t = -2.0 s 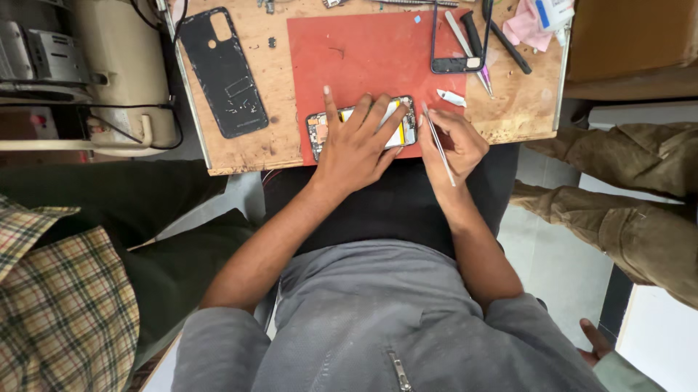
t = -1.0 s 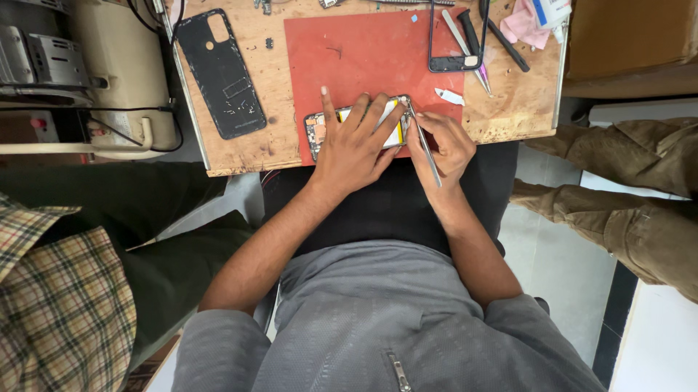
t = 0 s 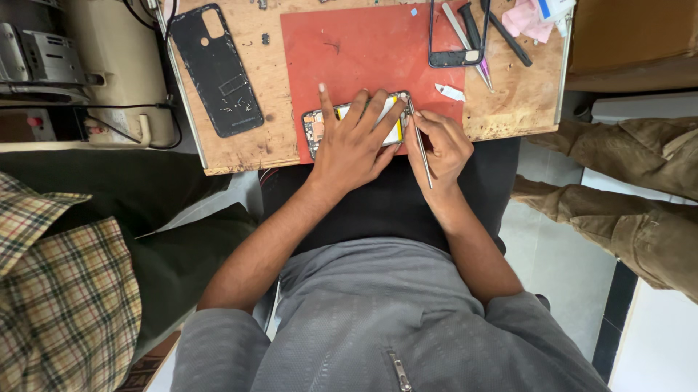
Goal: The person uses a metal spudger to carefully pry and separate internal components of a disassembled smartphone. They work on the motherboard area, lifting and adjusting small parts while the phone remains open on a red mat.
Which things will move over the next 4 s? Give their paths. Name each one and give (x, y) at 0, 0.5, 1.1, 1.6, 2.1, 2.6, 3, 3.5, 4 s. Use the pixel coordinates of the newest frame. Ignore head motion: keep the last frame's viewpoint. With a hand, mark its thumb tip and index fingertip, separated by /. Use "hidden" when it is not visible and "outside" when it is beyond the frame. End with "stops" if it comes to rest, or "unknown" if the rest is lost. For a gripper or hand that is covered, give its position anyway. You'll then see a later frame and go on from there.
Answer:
silver metal tweezers: (421, 146) (420, 144) (425, 144) (462, 132) (459, 136) stops
left hand: (396, 144)/(399, 100) (395, 145)/(398, 99) (396, 143)/(399, 99) (354, 165)/(341, 99) (344, 160)/(336, 105) stops
right hand: (410, 120)/(418, 114) (410, 120)/(418, 114) (414, 120)/(421, 112) (442, 110)/(445, 101) (436, 115)/(441, 105) stops

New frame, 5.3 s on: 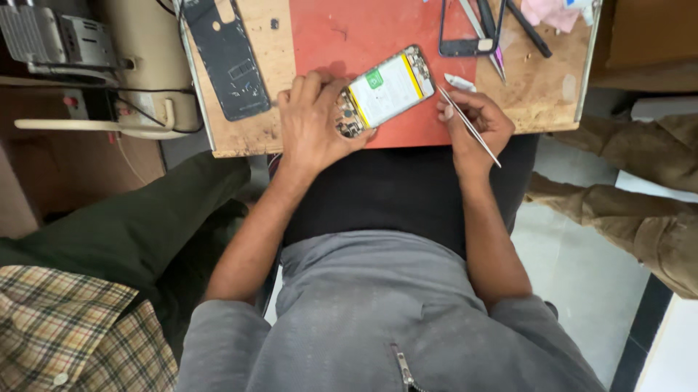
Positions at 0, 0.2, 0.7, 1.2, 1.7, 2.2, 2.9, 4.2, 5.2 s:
opened smartphone with exposed battery: (381, 94) (380, 95) (379, 94) (369, 98) (372, 95) (371, 110) (388, 102) (356, 104) (350, 92)
silver metal tweezers: (469, 126) (468, 129) (429, 150) (457, 134) (479, 126) (442, 159) (485, 143) (454, 148) (450, 150)
left hand: (371, 132)/(346, 83) (368, 147)/(347, 82) (344, 149)/(331, 92) (327, 136)/(325, 81) (318, 101)/(325, 42) (330, 102)/(315, 101) (405, 123)/(373, 67) (385, 143)/(396, 104) (363, 129)/(367, 87)
right hand: (449, 105)/(452, 96) (447, 108)/(451, 97) (409, 130)/(414, 120) (441, 114)/(444, 103) (456, 99)/(448, 81) (425, 132)/(428, 131) (500, 128)/(464, 96) (437, 130)/(440, 118) (429, 138)/(433, 127)

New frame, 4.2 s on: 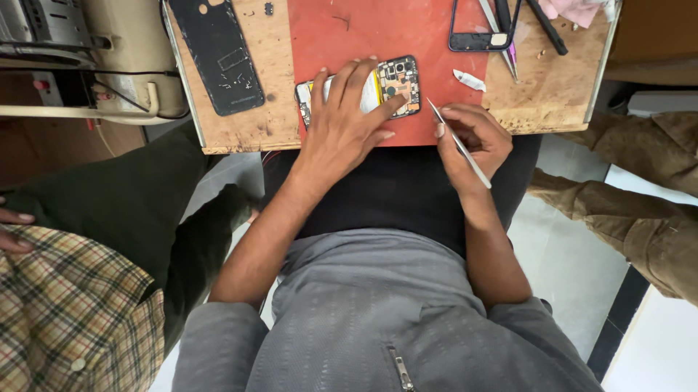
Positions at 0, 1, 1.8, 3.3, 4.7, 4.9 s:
opened smartphone with exposed battery: (358, 94) (352, 80) stops
silver metal tweezers: (459, 144) (456, 146) (465, 134) (440, 127) (446, 123) (458, 124)
left hand: (386, 136)/(401, 95) (364, 121)/(371, 77) (376, 150)/(388, 113) (377, 150)/(389, 113) (375, 148)/(392, 118) (376, 149)/(394, 117)
right hand: (442, 124)/(447, 112) (434, 132)/(439, 121) (451, 129)/(451, 115) (423, 124)/(425, 116) (425, 121)/(431, 111) (432, 117)/(442, 108)

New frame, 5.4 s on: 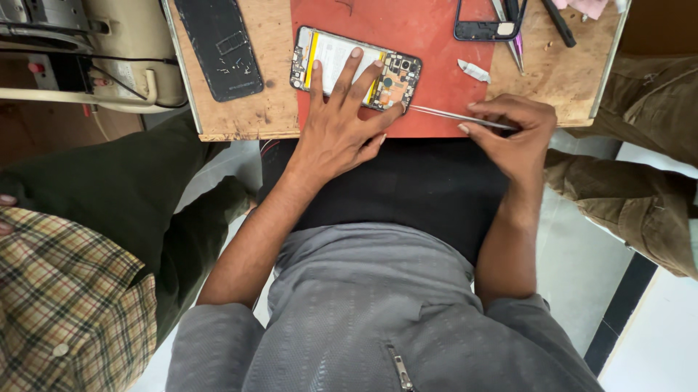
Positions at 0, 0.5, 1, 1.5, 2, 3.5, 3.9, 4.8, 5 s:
silver metal tweezers: (465, 118) (460, 119) (457, 118) (456, 117) (456, 114) (459, 110) (459, 112) (443, 102) (443, 101)
right hand: (463, 124)/(475, 106) (459, 122)/(465, 112) (456, 120)/(462, 112) (457, 120)/(463, 109) (458, 115)/(464, 108) (454, 112)/(462, 106) stops

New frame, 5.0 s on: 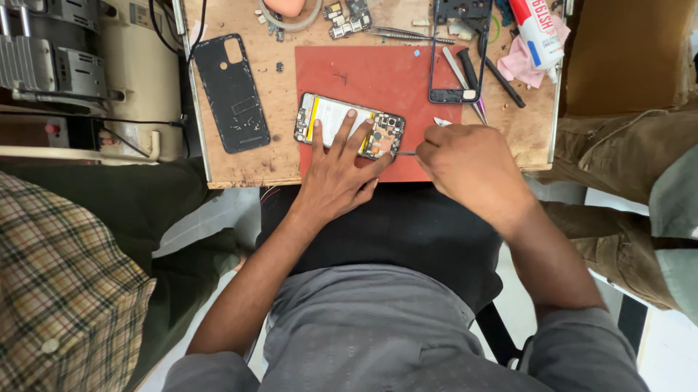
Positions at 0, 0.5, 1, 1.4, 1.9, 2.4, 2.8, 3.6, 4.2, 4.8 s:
opened smartphone with exposed battery: (349, 127) (350, 126) (345, 127) (334, 123) (345, 109) (347, 105) (345, 102) (344, 98) stops
silver metal tweezers: (420, 155) (446, 151) (453, 139) (458, 133) (473, 144) (421, 188) (403, 183) (395, 181) (383, 195) (387, 189)
left hand: (374, 184)/(389, 155) (374, 185)/(389, 154) (365, 166)/(383, 118) (341, 161)/(370, 127) (326, 146)/(370, 137) (345, 177)/(353, 151) (341, 180)/(354, 152) (332, 182)/(355, 146) stops
right hand: (434, 161)/(434, 160) (444, 153)/(447, 149) (446, 141)/(454, 133) (428, 132)/(426, 128) (439, 130)/(437, 126) (393, 173)/(397, 166) (378, 165)/(382, 162) (369, 162)/(372, 154) (369, 169)/(371, 160) (367, 163)/(372, 161)

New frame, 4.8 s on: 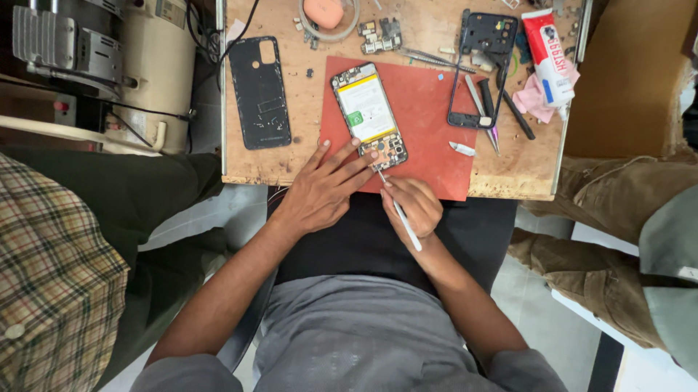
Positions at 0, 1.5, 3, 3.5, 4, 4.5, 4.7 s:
silver metal tweezers: (400, 211) (404, 212) (427, 205) (408, 213) (399, 216) stops
right hand: (383, 184)/(389, 182) (386, 189)/(391, 186) (399, 189)/(402, 179) (388, 189)/(395, 187) stops

